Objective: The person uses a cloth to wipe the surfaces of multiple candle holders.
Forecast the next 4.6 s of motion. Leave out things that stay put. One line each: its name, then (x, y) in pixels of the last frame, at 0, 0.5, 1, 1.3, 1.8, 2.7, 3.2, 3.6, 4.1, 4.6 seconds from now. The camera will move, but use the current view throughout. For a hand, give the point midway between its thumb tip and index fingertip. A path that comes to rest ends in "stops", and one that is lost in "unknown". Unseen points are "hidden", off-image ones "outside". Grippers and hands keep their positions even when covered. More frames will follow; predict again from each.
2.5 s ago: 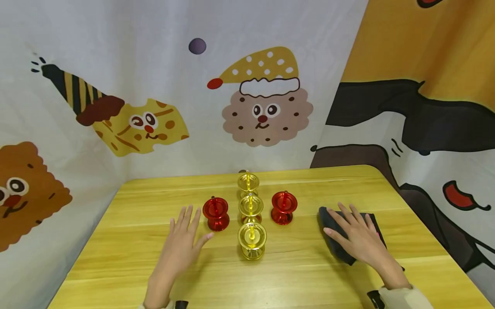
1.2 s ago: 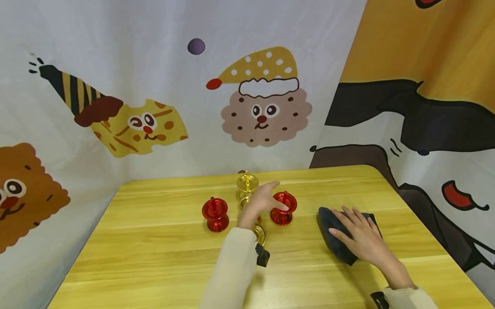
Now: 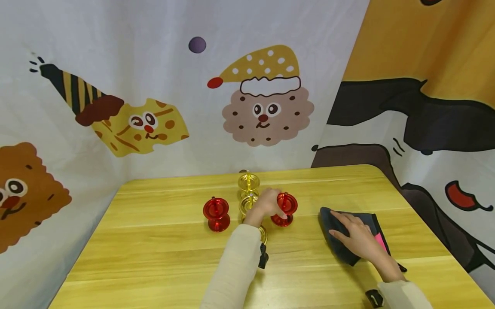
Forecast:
dark gray cloth: (350, 235) (350, 235) (350, 234) (342, 224) (314, 199) (303, 211) (303, 213) (301, 213) (301, 216) (306, 210)
left hand: (286, 207) (285, 206) (287, 200) (288, 199) (293, 197) (293, 202) stops
right hand: (333, 223) (330, 225) (335, 225) (340, 210) (328, 188) (305, 207) (300, 206) (299, 207) (300, 206) (316, 198)

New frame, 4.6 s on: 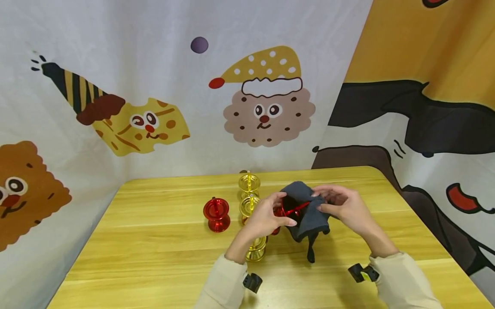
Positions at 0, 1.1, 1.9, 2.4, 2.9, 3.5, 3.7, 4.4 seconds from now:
right hand: (317, 199) (300, 211) (318, 195) (302, 210) (305, 206) (304, 210) (302, 212) (304, 214)

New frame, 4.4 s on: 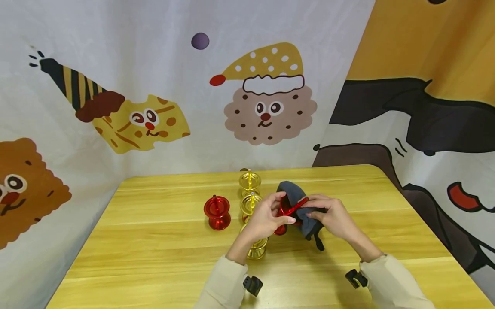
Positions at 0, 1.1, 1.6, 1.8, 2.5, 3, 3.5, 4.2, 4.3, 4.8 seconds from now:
red candle holder: (285, 213) (285, 206) (285, 207) (286, 206) (284, 206) (286, 216) (285, 211) (289, 222) (289, 220) (282, 197)
dark gray cloth: (303, 213) (304, 216) (304, 217) (302, 216) (303, 223) (303, 215) (305, 223) (308, 221) stops
left hand: (293, 205) (289, 200) (288, 200) (288, 199) (290, 202) (293, 209) (291, 204) (296, 209) (294, 205) (279, 180)
right hand: (305, 212) (307, 210) (306, 208) (306, 206) (305, 210) (306, 205) (308, 208) (309, 206) (311, 204) (320, 204)

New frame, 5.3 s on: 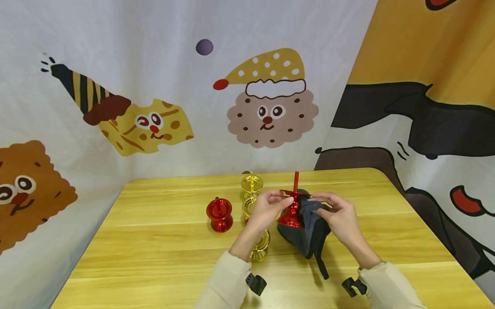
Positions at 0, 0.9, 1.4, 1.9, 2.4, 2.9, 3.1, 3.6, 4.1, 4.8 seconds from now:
dark gray cloth: (308, 226) (305, 230) (305, 228) (304, 227) (302, 225) (301, 225) (302, 221) (298, 231) (303, 226) (302, 226)
left hand: (291, 197) (295, 208) stops
right hand: (315, 202) (307, 206) (307, 214) (308, 214) (306, 214) (310, 211) (306, 214) (311, 213) stops

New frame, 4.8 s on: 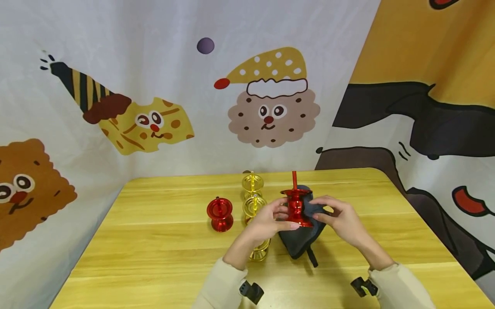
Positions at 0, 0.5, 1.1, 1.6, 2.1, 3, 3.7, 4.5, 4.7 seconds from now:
dark gray cloth: (303, 227) (301, 227) (298, 233) (299, 232) (299, 229) (316, 222) (334, 219) stops
left hand: (297, 212) (296, 215) (295, 214) (293, 214) (287, 194) (286, 197) (287, 206) (285, 208) (284, 204)
right hand: (312, 211) (304, 217) (309, 215) (310, 216) (310, 216) (340, 209) (360, 204) stops

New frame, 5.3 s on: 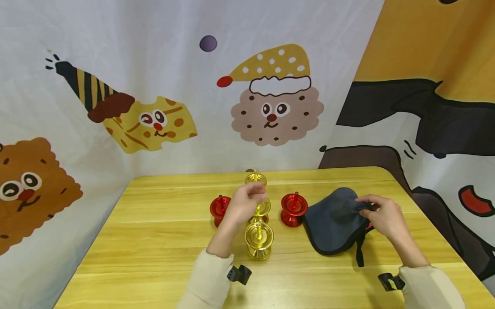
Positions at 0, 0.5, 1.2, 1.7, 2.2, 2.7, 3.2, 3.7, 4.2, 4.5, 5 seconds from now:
gold candle holder: (259, 240) (259, 240) (260, 240) (268, 234) stops
dark gray cloth: (336, 221) (335, 225) (331, 231) (309, 237) (288, 237) (282, 237) (281, 239) (281, 239) (280, 239) (284, 237) (286, 240)
left hand: (267, 190) (249, 211) (252, 233) (263, 226) (264, 222) (267, 223) stops
right hand: (362, 206) (360, 212) (349, 218) (318, 221) (289, 222) (285, 226) (281, 232) (279, 232) (282, 230) (287, 227) (286, 227)

